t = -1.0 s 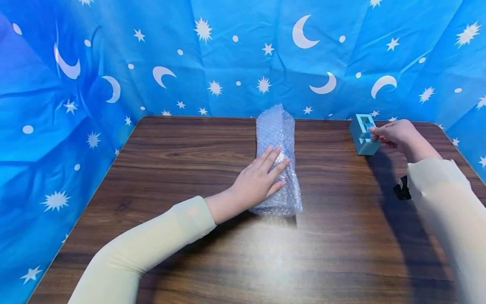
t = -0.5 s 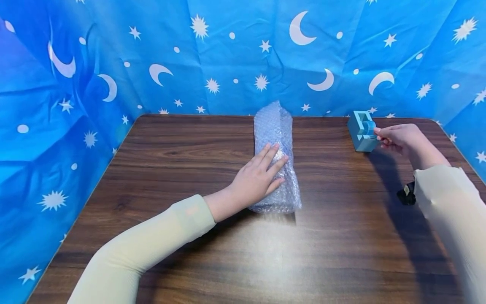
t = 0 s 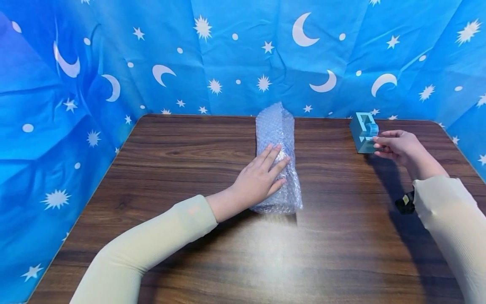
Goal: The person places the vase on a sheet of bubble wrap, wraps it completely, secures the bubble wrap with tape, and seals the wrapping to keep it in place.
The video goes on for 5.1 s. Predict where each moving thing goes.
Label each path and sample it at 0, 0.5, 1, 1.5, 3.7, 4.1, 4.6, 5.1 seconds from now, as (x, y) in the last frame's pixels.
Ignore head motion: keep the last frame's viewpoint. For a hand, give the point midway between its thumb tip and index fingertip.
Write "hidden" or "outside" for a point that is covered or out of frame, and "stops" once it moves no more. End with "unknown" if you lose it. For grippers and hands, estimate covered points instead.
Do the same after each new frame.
piece of clear tape: (374, 136) (372, 137) (374, 138) (372, 139) hidden (346, 146) (330, 139) (304, 136)

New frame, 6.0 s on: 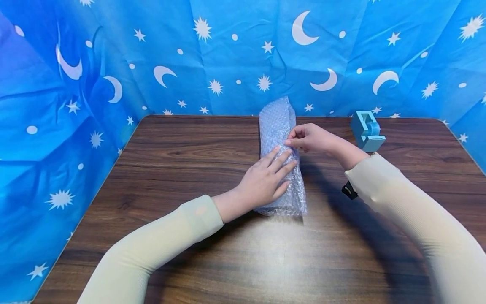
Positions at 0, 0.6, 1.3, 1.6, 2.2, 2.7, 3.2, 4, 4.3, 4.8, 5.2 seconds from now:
piece of clear tape: (284, 144) (285, 146) (288, 144) (289, 146) (291, 146) (292, 145) (293, 145) (294, 147) (293, 147) (293, 149) (291, 151)

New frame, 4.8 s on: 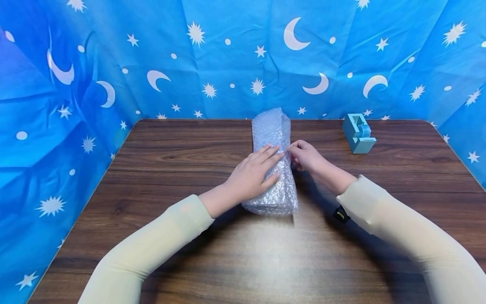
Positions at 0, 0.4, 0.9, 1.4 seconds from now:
left hand: (270, 163) (262, 160) (252, 158) (227, 154)
right hand: (277, 150) (276, 153) (279, 157) (304, 152)

